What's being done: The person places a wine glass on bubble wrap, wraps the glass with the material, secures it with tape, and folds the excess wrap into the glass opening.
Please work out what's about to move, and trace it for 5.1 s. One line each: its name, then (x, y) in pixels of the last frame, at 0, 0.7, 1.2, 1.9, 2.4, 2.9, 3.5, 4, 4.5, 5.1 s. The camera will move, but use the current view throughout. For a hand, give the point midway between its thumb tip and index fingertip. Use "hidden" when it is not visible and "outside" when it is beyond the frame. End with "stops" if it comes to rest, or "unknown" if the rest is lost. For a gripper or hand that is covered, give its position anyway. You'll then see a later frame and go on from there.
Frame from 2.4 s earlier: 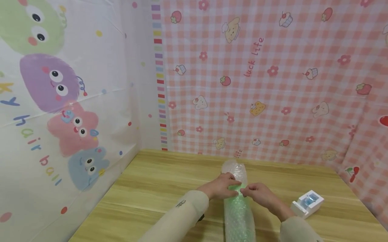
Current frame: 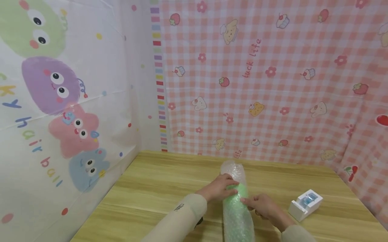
bubble-wrapped green wine glass: (236, 204) (236, 204) (235, 203) (235, 202) (235, 201) (234, 194) (232, 182) (232, 174) stops
left hand: (235, 185) (230, 183) (229, 190) (229, 190) (230, 189) (228, 179) (226, 165) (225, 163) (225, 165) (225, 157)
right hand: (242, 201) (241, 199) (240, 198) (240, 197) (238, 196) (238, 186) (234, 175) (235, 171) (235, 171) (236, 161)

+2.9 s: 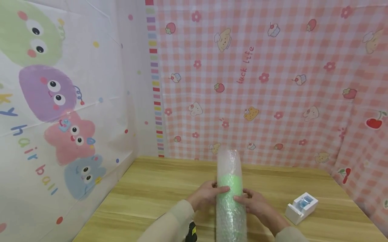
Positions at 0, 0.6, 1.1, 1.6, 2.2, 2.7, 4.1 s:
bubble-wrapped green wine glass: (230, 198) (229, 186) (229, 178) (228, 178) (227, 177) (227, 178) (229, 182)
left hand: (225, 183) (223, 169) (222, 167) (221, 169) (221, 160) (221, 153) (226, 158)
right hand: (235, 190) (231, 178) (232, 175) (231, 175) (232, 165) (229, 156) (233, 156)

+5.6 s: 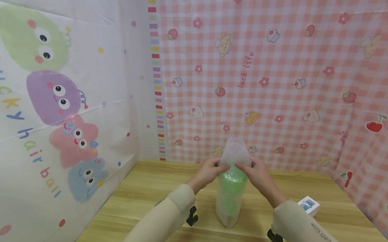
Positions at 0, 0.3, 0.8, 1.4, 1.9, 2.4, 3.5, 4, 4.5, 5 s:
bubble-wrapped green wine glass: (231, 186) (231, 186) (232, 188) (230, 188) (231, 189) (230, 190) (229, 193) stops
right hand: (233, 156) (232, 157) (234, 155) (233, 158) (236, 164) (234, 164) (236, 161) (232, 167) (234, 169) (235, 169)

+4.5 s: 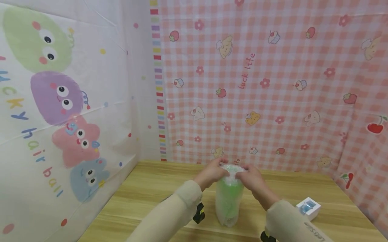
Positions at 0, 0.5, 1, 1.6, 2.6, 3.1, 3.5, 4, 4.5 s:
left hand: (227, 166) (228, 166) (226, 169) (225, 170) (225, 170) (228, 172) stops
right hand: (235, 170) (236, 170) (236, 172) (229, 172) (233, 172) (236, 174) (234, 176) (234, 174) (232, 179)

